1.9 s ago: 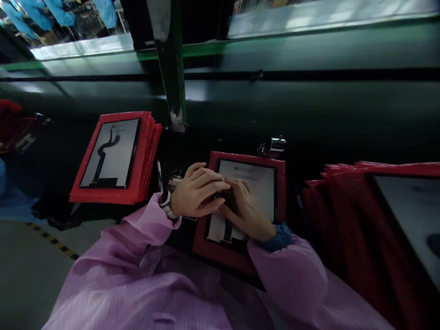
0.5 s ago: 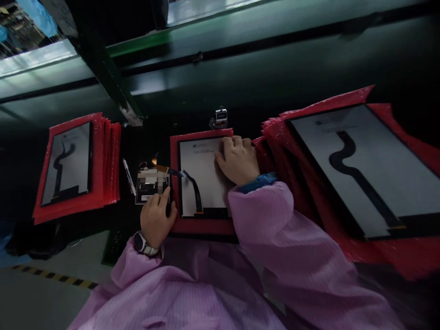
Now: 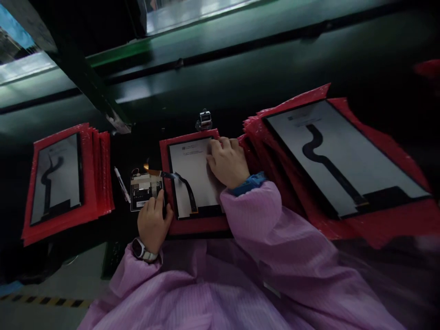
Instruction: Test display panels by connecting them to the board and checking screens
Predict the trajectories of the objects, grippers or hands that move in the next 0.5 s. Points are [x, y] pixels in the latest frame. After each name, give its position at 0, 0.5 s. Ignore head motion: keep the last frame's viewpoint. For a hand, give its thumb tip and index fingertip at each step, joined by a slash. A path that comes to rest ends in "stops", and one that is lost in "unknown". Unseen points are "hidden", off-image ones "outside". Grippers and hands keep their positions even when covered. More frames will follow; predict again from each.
left hand: [167, 203]/[162, 191] [181, 213]/[181, 198]
right hand: [211, 156]/[211, 146] [218, 198]/[221, 183]

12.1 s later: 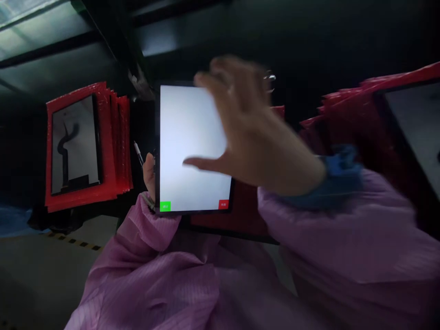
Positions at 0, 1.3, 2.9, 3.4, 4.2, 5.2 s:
display panel with black flex cable: [195, 148] [250, 174] [270, 173] [261, 154] [237, 172] [231, 174]
left hand: [149, 151]/[174, 135] [258, 145]/[249, 134] [198, 199]/[206, 182] [195, 194]/[202, 177] [195, 201]/[207, 190] [190, 169]/[190, 170]
right hand: [182, 159]/[190, 85] [233, 75]/[236, 90] [319, 86]/[304, 70] [325, 97]/[317, 64] [248, 122]/[246, 120] [194, 171]/[193, 176]

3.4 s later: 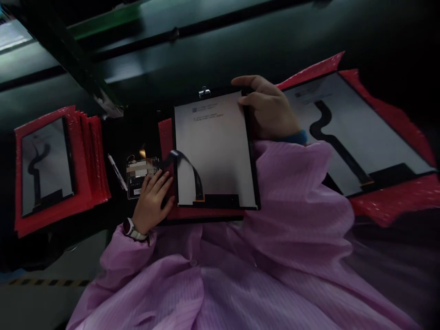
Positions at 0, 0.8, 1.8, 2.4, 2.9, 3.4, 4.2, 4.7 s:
display panel with black flex cable: [214, 151] [198, 168] [191, 170] [191, 170] [191, 170] [195, 174] [181, 185] [40, 182]
red bubble-wrap sleeve: [203, 169] [203, 169] [203, 169] [203, 169] [203, 169] [202, 178] [190, 180] [49, 187]
left hand: [170, 195]/[174, 179] [170, 200]/[178, 188] [160, 172]/[162, 174] [158, 170]/[161, 172] [150, 168]/[142, 155] [191, 212]/[189, 189] [168, 197]/[164, 180] [15, 208]/[8, 199]
right hand: [239, 105]/[230, 85] [196, 128]/[197, 127] [164, 174]/[164, 178] [162, 171]/[166, 177] [201, 128]/[203, 123] [208, 121]/[208, 122] [212, 114]/[213, 121] [186, 131]/[185, 134]

